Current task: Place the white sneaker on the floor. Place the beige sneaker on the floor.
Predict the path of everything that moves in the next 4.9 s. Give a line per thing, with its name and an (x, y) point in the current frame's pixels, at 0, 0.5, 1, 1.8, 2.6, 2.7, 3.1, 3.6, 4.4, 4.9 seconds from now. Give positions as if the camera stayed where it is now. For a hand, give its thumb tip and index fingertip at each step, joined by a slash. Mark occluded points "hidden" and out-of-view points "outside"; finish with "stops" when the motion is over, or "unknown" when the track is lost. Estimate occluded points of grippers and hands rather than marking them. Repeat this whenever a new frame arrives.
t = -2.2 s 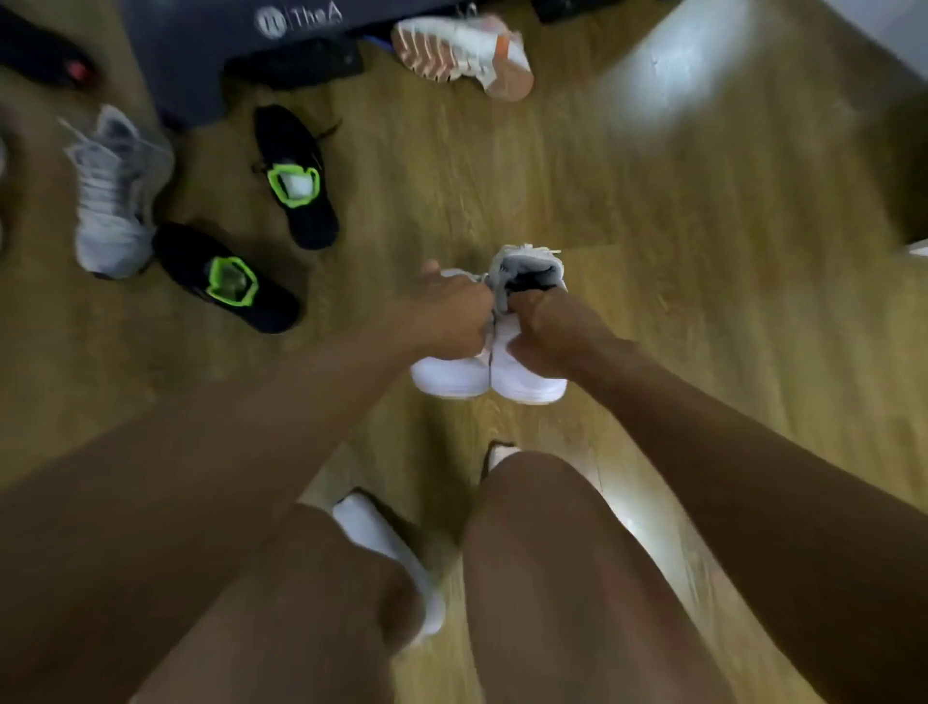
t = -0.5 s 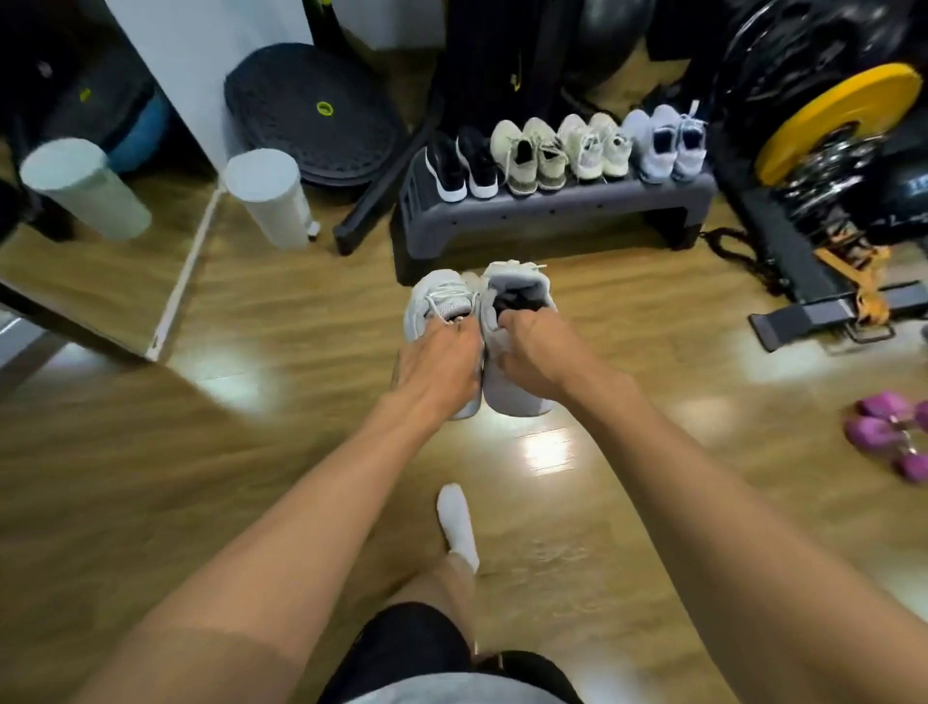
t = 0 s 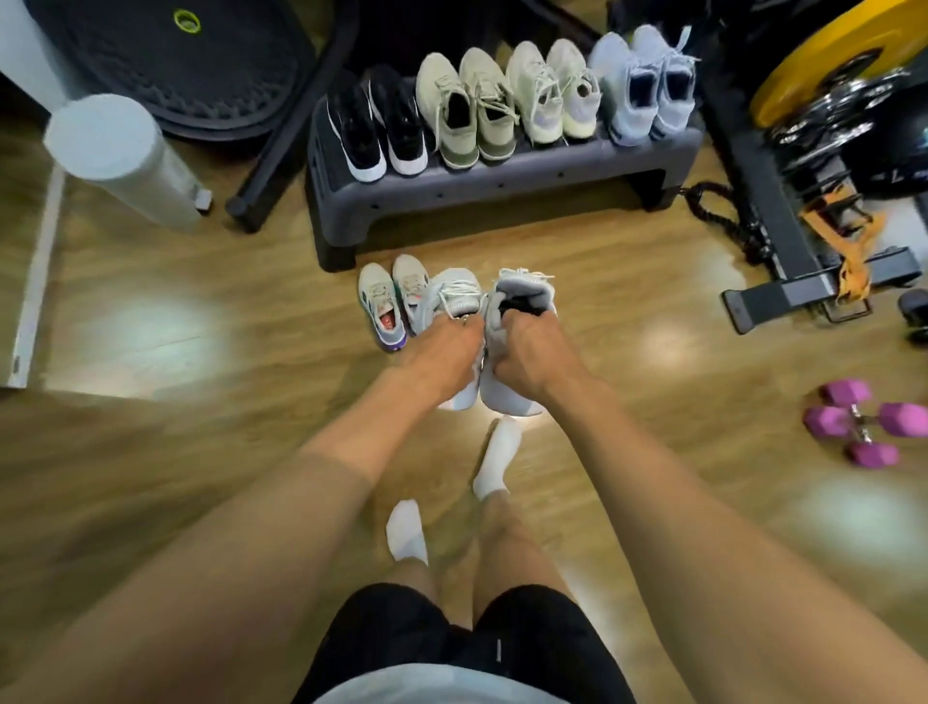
white sneaker: (455, 316) (467, 267) (451, 271) (450, 271) (450, 286) (450, 286) (450, 286) hidden hidden hidden
white sneaker: (518, 331) (510, 265) (484, 264) (480, 263) (478, 276) (478, 276) (478, 276) hidden hidden hidden
left hand: (461, 360)/(467, 335) (482, 284)/(479, 269) (461, 287)/(460, 277) (469, 291)/(469, 292) (386, 41)/(322, 13) (315, 33)/(223, 4) outside unknown
right hand: (499, 351)/(504, 336) (510, 266)/(506, 259) (488, 274)/(484, 264) (487, 285)/(480, 275) (396, 38)/outside (325, 54)/outside outside unknown

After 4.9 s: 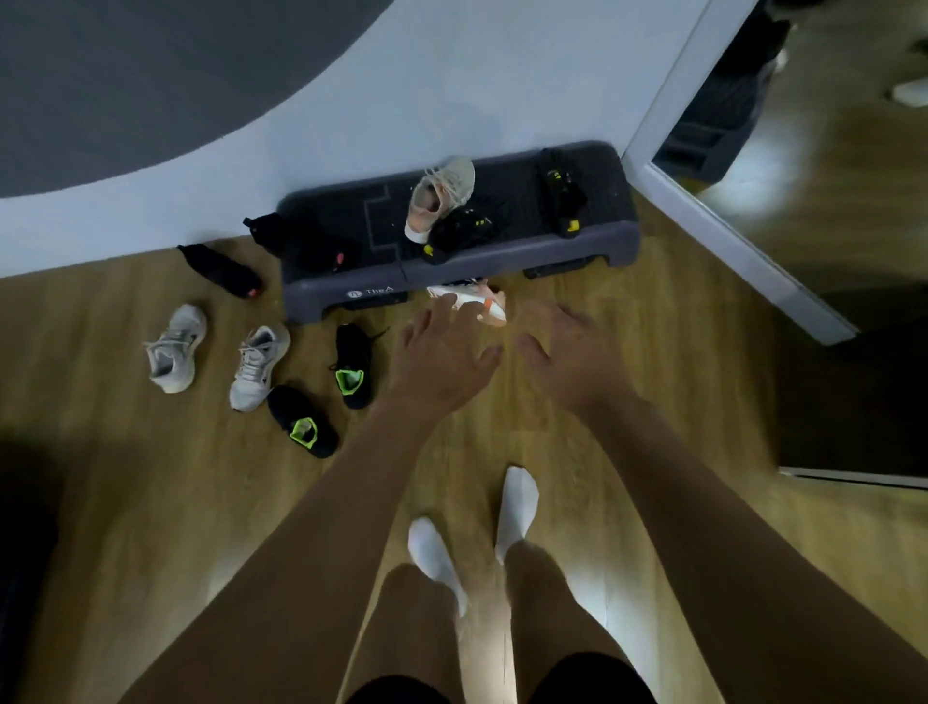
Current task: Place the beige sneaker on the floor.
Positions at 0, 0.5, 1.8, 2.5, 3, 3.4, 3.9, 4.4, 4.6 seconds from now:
beige and orange sneaker: (471, 299) (471, 299) (417, 376) stops
beige and orange sneaker: (438, 197) (438, 197) (438, 197) (438, 197) (431, 197) (387, 199) (401, 304) (453, 371) (446, 372)
left hand: (495, 344)/(476, 299) (493, 335)/(490, 309) (417, 400)/(418, 399) (420, 277)/(419, 265) (420, 216)/(417, 213) (399, 250)/(394, 243) (406, 337)/(402, 327) (450, 389)/(454, 381) (443, 396)/(440, 389)
right hand: (523, 336)/(529, 307) (495, 316)/(496, 313) (423, 410)/(414, 405) (420, 294)/(423, 290) (426, 217)/(427, 216) (407, 236)/(396, 227) (427, 326)/(415, 326) (468, 390)/(461, 389) (462, 391)/(451, 388)

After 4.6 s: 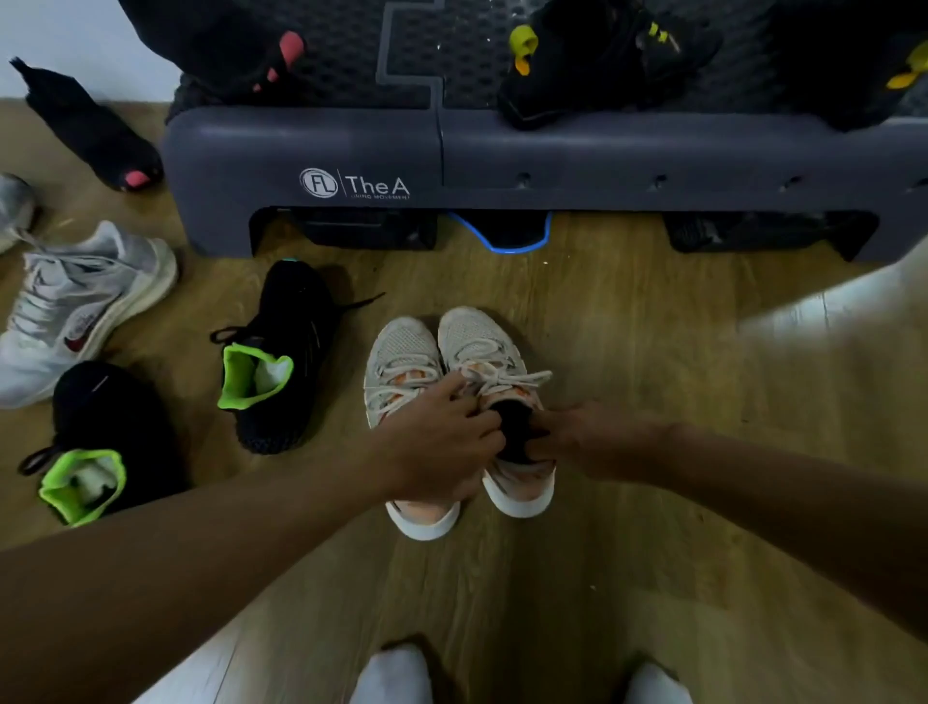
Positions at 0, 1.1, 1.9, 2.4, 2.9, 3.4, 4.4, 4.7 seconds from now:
beige and orange sneaker: (405, 399) (471, 485) hidden hidden hidden hidden hidden hidden
beige and orange sneaker: (497, 406) (675, 481) hidden hidden hidden hidden hidden hidden
left hand: (485, 467)/(479, 444) (547, 561)/(524, 547) unknown
right hand: (534, 462)/(505, 450) (592, 479)/(606, 474) unknown

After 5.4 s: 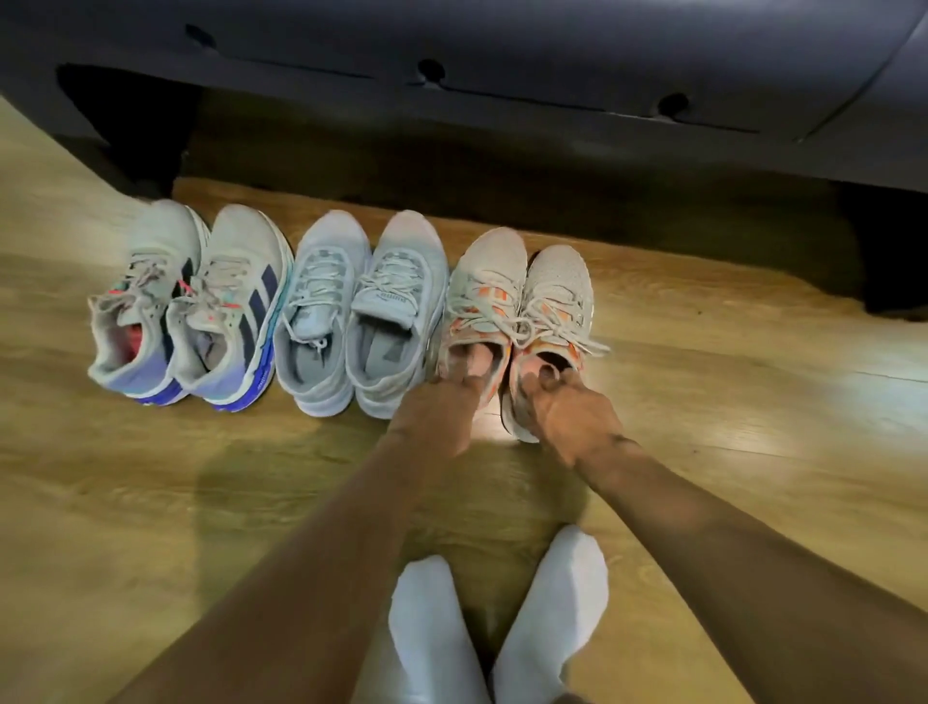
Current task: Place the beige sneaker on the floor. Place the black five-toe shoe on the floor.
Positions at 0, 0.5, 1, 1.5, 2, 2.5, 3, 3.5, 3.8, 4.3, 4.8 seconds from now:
beige and orange sneaker: (551, 331) (540, 354) stops

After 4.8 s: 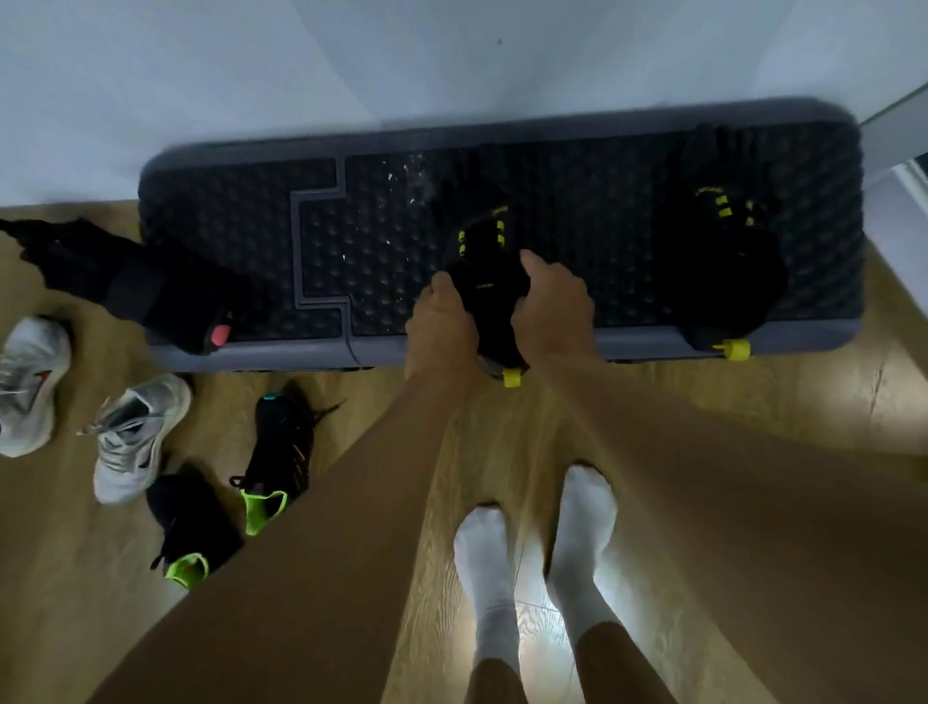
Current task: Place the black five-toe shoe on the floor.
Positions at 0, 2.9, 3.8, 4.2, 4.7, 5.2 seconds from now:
black five-toe shoe: (486, 269) (767, 285) hidden hidden hidden hidden
black five-toe shoe: (724, 244) outside hidden hidden hidden hidden
left hand: (449, 307)/(444, 291) (832, 495)/(716, 331) unknown
right hand: (531, 292)/(528, 250) outside unknown

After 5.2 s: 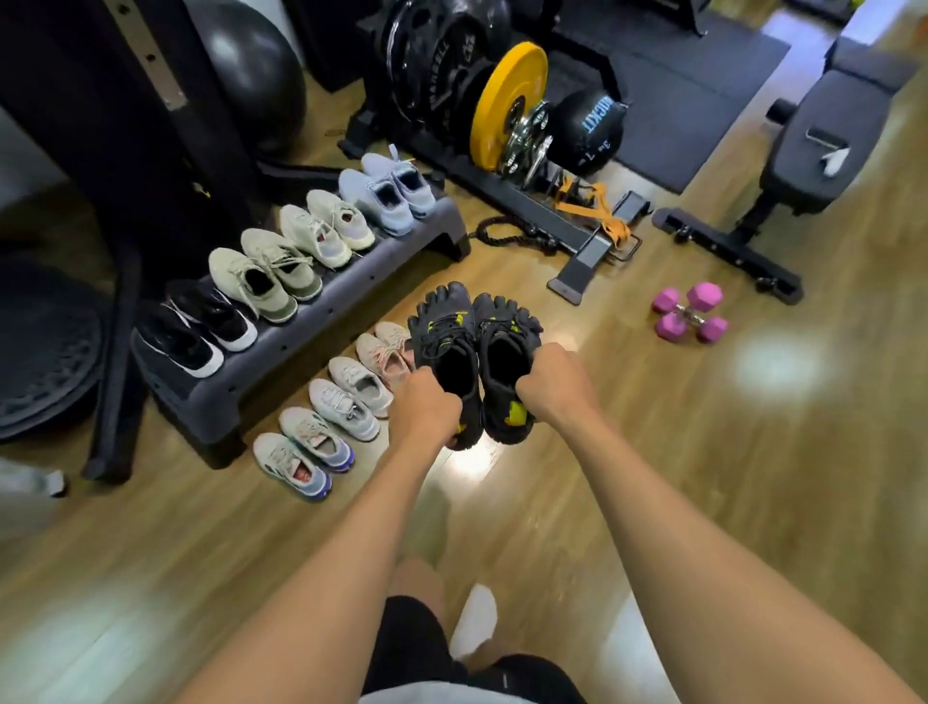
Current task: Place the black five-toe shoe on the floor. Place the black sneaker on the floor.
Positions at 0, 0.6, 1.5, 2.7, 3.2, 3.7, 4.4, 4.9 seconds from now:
black five-toe shoe: (448, 360) (454, 242) (429, 309) (426, 322) (430, 325) (430, 325) hidden hidden
black five-toe shoe: (506, 366) (492, 248) (448, 307) (441, 313) (445, 315) (445, 315) hidden hidden
left hand: (438, 401)/(442, 391) (459, 260)/(452, 258) (440, 318)/(430, 319) (443, 331)/(425, 338) (431, 296)/(413, 298) (431, 146)/(385, 166) (628, 558)/outside unknown
right hand: (537, 383)/(541, 384) (515, 241)/(510, 243) (464, 299)/(460, 299) (463, 305)/(462, 302) (443, 275)/(437, 272) (440, 149)/(406, 135) (624, 510)/(463, 569) unknown

